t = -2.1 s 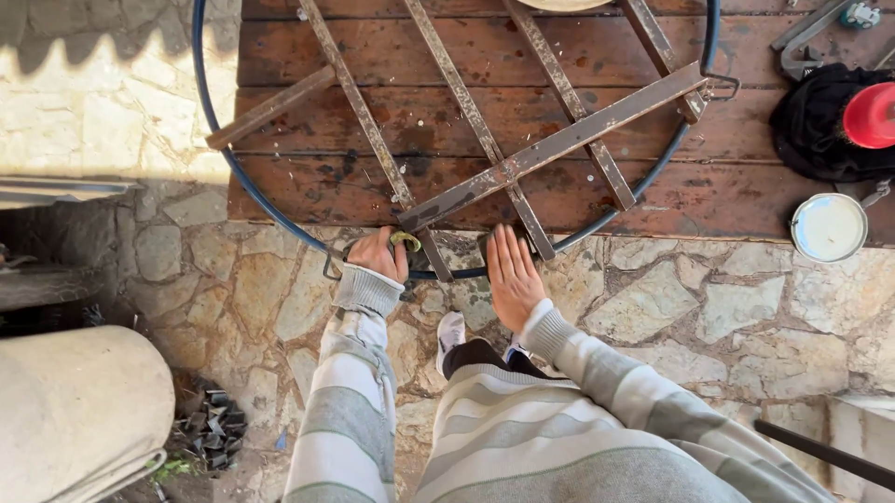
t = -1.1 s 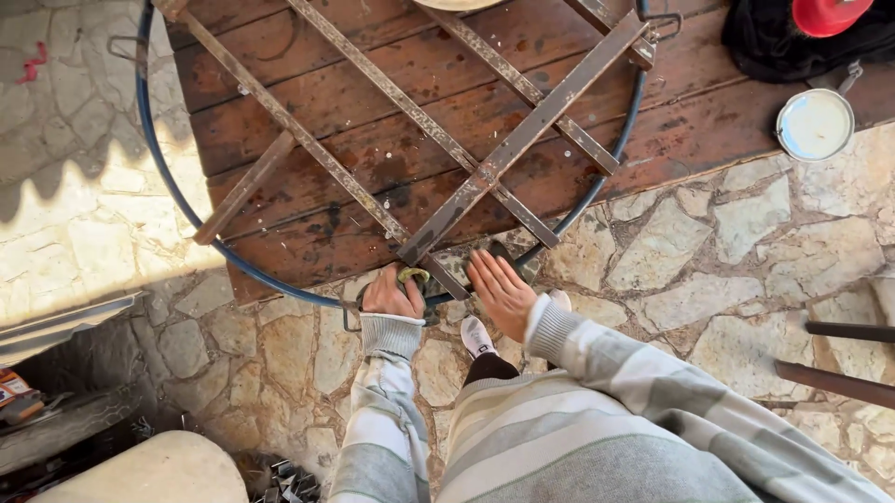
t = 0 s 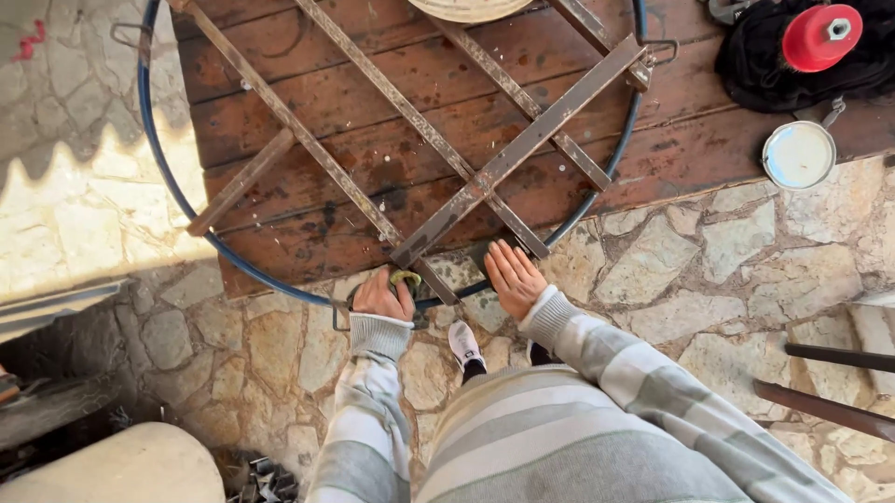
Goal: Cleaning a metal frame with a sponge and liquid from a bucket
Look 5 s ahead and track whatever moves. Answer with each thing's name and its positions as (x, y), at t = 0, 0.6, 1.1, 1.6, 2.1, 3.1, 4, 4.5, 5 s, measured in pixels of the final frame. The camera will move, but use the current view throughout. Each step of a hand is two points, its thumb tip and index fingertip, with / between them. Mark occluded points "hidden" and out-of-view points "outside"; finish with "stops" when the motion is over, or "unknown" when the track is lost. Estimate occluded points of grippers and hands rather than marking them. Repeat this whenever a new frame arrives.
black sandpaper sheet: (499, 254) (503, 267) (646, 326) (617, 275) (632, 298) outside outside outside (573, 29)
dark gray and green work glove: (403, 281) (404, 288) (405, 285) (408, 288) (384, 354) (465, 308) hidden hidden (512, 273)
left hand: (399, 283)/(393, 274) (398, 284)/(394, 277) (400, 282)/(393, 278) (403, 287)/(398, 275) (374, 367)/(360, 362) (543, 281)/(504, 264) unknown
right hand: (498, 283)/(483, 262) (503, 286)/(485, 272) (648, 326)/(670, 289) (620, 294)/(630, 255) (628, 313)/(629, 279) outside (489, 4)/(488, 6) outside outside

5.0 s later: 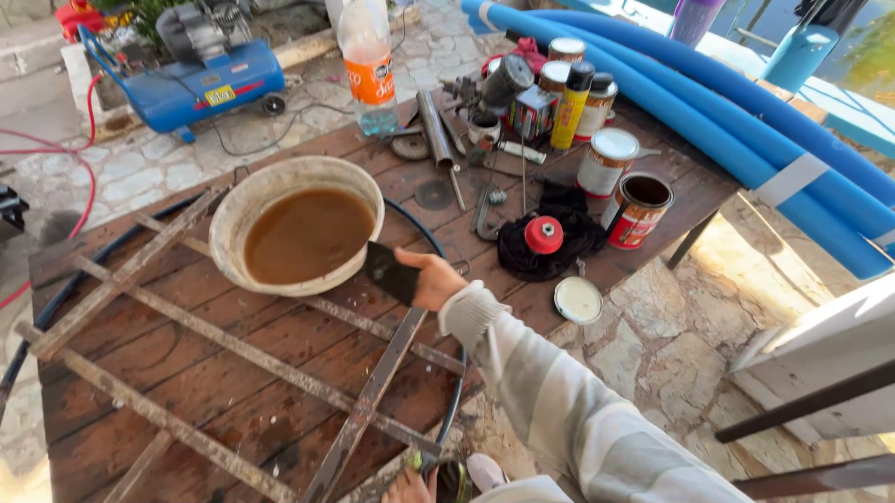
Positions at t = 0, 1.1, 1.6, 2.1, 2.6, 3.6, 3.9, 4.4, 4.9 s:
black sandpaper sheet: (393, 274) (454, 391) (442, 403) (442, 388) (442, 390) (438, 404) (442, 396) (459, 389) (456, 405)
dark gray and green work glove: (436, 475) (398, 498) stops
left hand: (438, 464)/(408, 468) (444, 465)/(415, 451) (448, 462)/(412, 454) (441, 469)/(412, 458) (443, 463)/(410, 462) (451, 462)/(412, 459) (449, 461)/(412, 461) (454, 458)/(417, 463) (457, 455)/(420, 459)
right hand: (397, 251)/(374, 255) (485, 425)/(440, 393) (475, 426)/(431, 405) (474, 415)/(431, 389) (473, 407)/(431, 389) (465, 436)/(422, 412) (477, 431)/(431, 394) (494, 419)/(449, 393) (499, 427)/(443, 407)

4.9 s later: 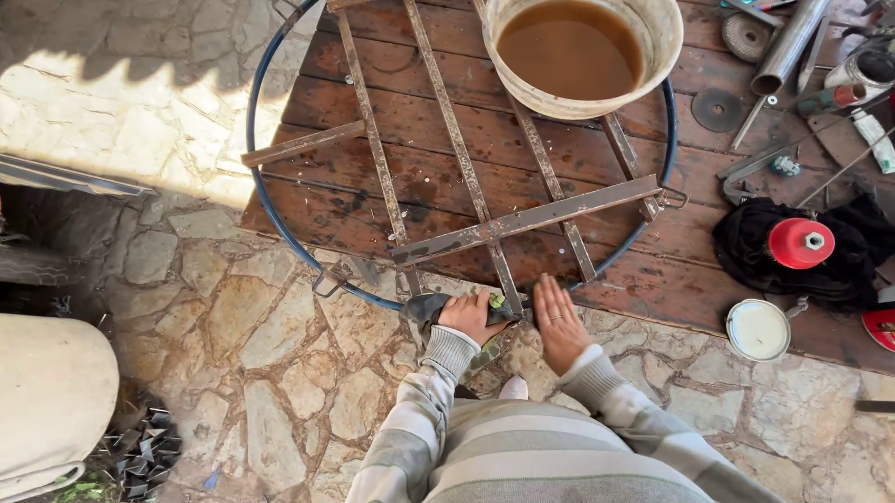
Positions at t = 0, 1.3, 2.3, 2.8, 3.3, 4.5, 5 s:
black sandpaper sheet: (545, 296) (549, 284) (540, 297) (541, 281) (555, 283) (535, 302) (537, 313)
right hand: (560, 342)/(536, 286) (542, 314)/(539, 278) (538, 333)/(527, 287) (532, 323)/(527, 269) (544, 324)/(544, 270) (535, 343)/(520, 291) (543, 352)/(518, 306)

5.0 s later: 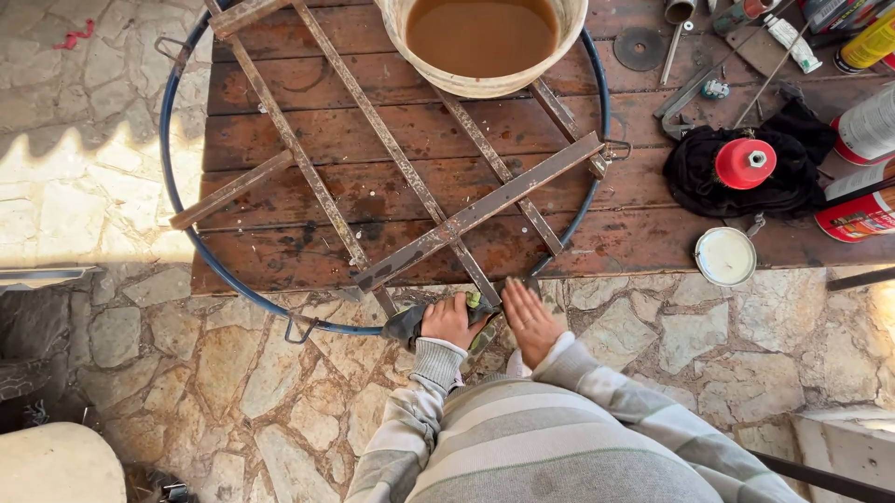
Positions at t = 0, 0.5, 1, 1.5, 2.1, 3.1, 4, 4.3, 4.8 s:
black sandpaper sheet: (520, 295) (524, 295) (527, 287) (535, 272) (526, 288) (538, 275) (575, 292) (523, 278) (524, 259)
right hand: (537, 332)/(500, 293) (529, 333)/(505, 290) (540, 325)/(507, 278) (530, 301)/(519, 263) (523, 326)/(507, 285) (549, 317)/(521, 271) (602, 273)/(597, 279) (505, 313)/(501, 282) (515, 327)/(508, 259)

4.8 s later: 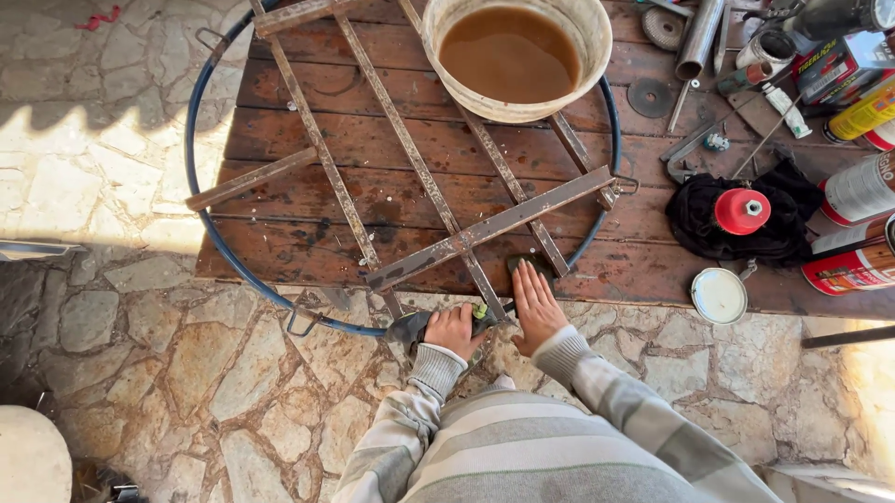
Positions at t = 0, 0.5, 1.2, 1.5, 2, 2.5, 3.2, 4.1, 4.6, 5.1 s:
right hand: (514, 341)/(515, 272) (511, 348)/(511, 279) (506, 331)/(520, 263) (507, 335)/(521, 265) (527, 339)/(520, 280) (514, 354)/(508, 285) (521, 348)/(517, 280) (523, 342)/(520, 276) (517, 357)/(513, 290) (501, 353)/(511, 289)

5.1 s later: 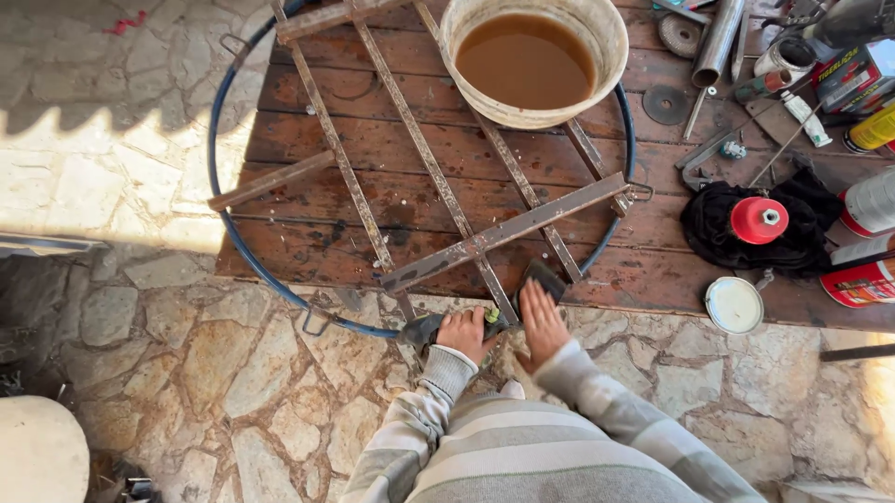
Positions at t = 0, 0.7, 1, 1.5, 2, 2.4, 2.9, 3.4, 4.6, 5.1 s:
right hand: (511, 356)/(522, 292) (525, 366)/(521, 305) (521, 360)/(519, 298) (522, 347)/(531, 290) (534, 345)/(538, 287) (515, 368)/(519, 300) (519, 359)/(516, 298) (524, 354)/(529, 297) (526, 347)/(536, 290) (533, 309)/(537, 285)

